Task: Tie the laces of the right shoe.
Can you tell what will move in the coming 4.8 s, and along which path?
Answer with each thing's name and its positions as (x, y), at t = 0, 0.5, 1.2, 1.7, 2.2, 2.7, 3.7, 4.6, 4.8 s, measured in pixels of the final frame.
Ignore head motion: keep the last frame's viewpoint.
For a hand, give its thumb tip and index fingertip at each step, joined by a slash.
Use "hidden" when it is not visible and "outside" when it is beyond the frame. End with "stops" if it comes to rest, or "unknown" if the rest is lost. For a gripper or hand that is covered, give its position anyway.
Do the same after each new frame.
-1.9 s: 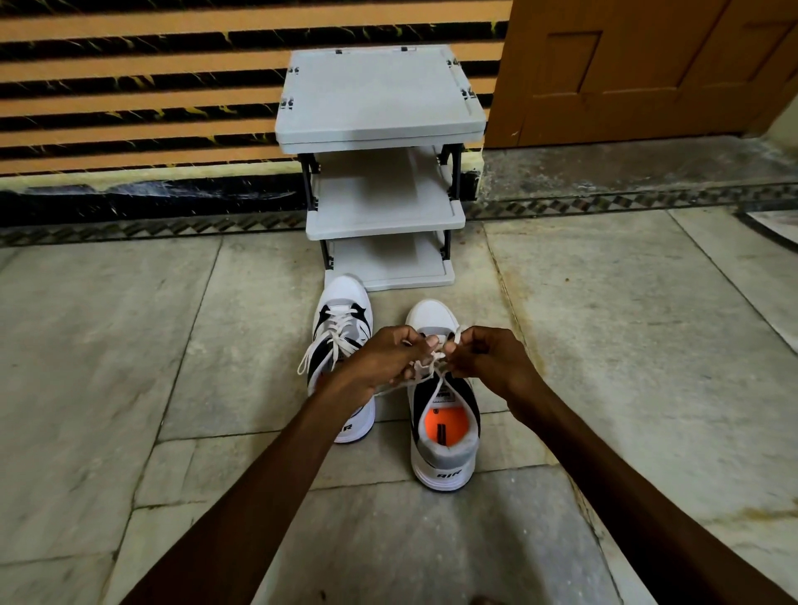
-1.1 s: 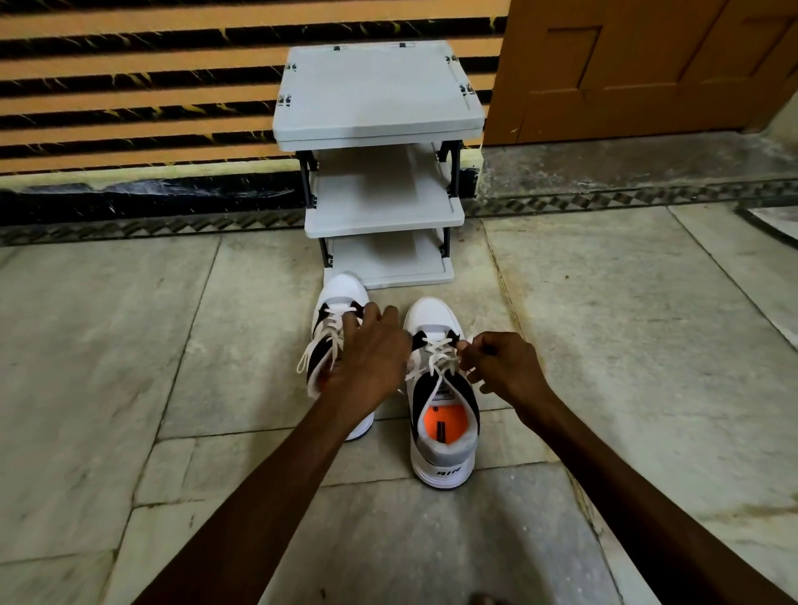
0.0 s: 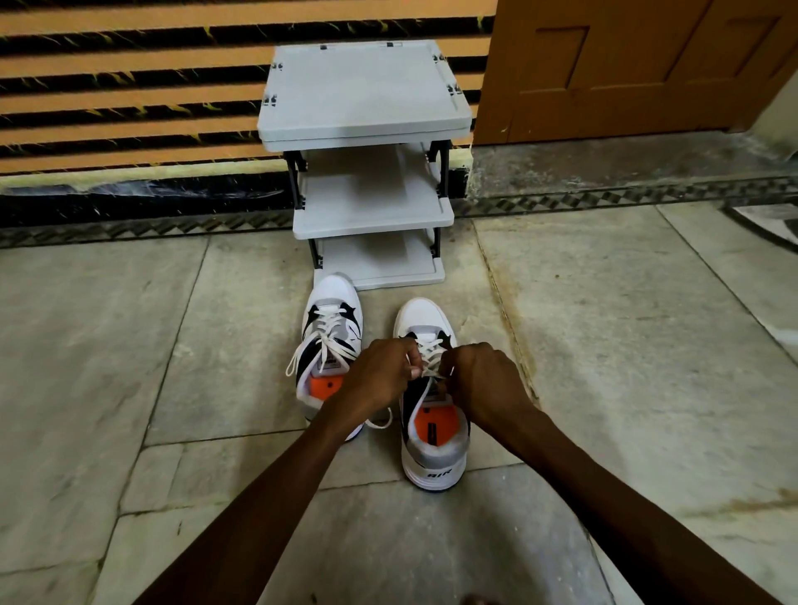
left hand: (414, 373)/(418, 370) (399, 371)/(405, 360) (404, 350)/(413, 370) (413, 342)/(419, 334) (427, 363)/(431, 329) (427, 370)/(436, 332) (416, 372)/(420, 335) (418, 356)/(422, 352) (398, 347)/(401, 347)
right hand: (448, 379)/(446, 371) (452, 378)/(461, 376) (464, 351)/(465, 372) (442, 336)/(433, 341) (441, 350)/(428, 344) (436, 360)/(433, 340) (429, 368)/(433, 348) (432, 368)/(432, 353) (448, 378)/(444, 374)

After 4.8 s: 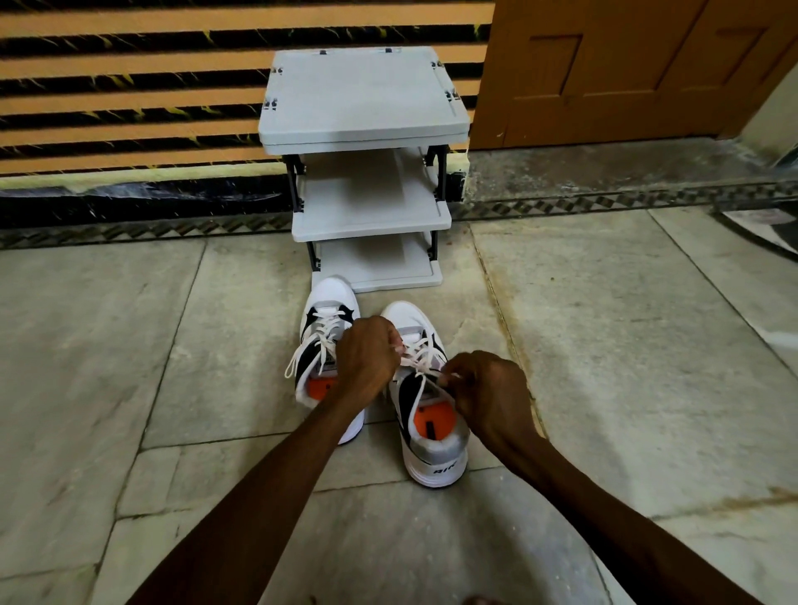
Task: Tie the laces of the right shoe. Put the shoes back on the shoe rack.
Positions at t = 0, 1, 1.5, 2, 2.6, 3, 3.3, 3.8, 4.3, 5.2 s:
white and black sneaker: (424, 395) (431, 398) (430, 395) (429, 394) (430, 393) (429, 393) (428, 393) (418, 393) (399, 352) (403, 364)
left hand: (397, 349)/(400, 349) (408, 337)/(405, 339) (418, 340)/(425, 336) (404, 320)/(410, 335) (423, 335)/(413, 349) (419, 336)/(416, 343) (418, 350)/(418, 353) (381, 353)/(378, 357) (367, 393)/(340, 350) (349, 418)/(357, 383)
right hand: (447, 380)/(443, 376) (437, 337)/(432, 353) (439, 346)/(426, 349) (443, 340)/(437, 362) (445, 362)/(451, 380) (447, 369)/(455, 387) (447, 370)/(454, 389) (431, 472)/(410, 405) (403, 407)/(382, 368) (406, 420)/(410, 388)

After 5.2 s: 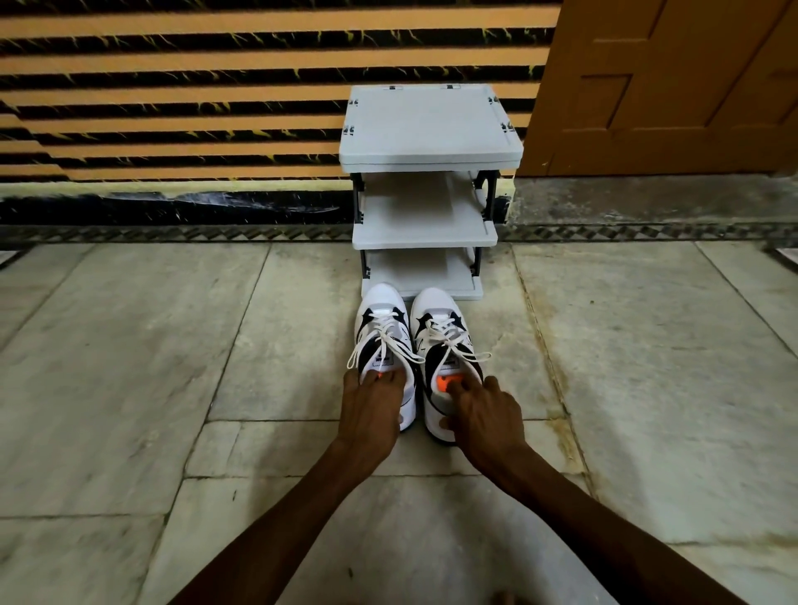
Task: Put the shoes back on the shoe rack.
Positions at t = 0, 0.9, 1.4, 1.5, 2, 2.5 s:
white and black sneaker: (446, 364) (500, 252) (487, 84) (476, 86) (463, 86) (458, 85)
white and black sneaker: (384, 358) (361, 240) (379, 75) (380, 82) (392, 93) (397, 93)
left hand: (395, 408)/(403, 377) (374, 231)/(390, 151) (383, 64)/outside (382, 80)/(396, 37) (395, 90)/(406, 54) (408, 90)/(412, 50)
right hand: (446, 416)/(452, 387) (429, 254)/(457, 189) (446, 82)/(478, 40) (445, 89)/(470, 45) (440, 88)/(463, 52) (435, 85)/(457, 50)

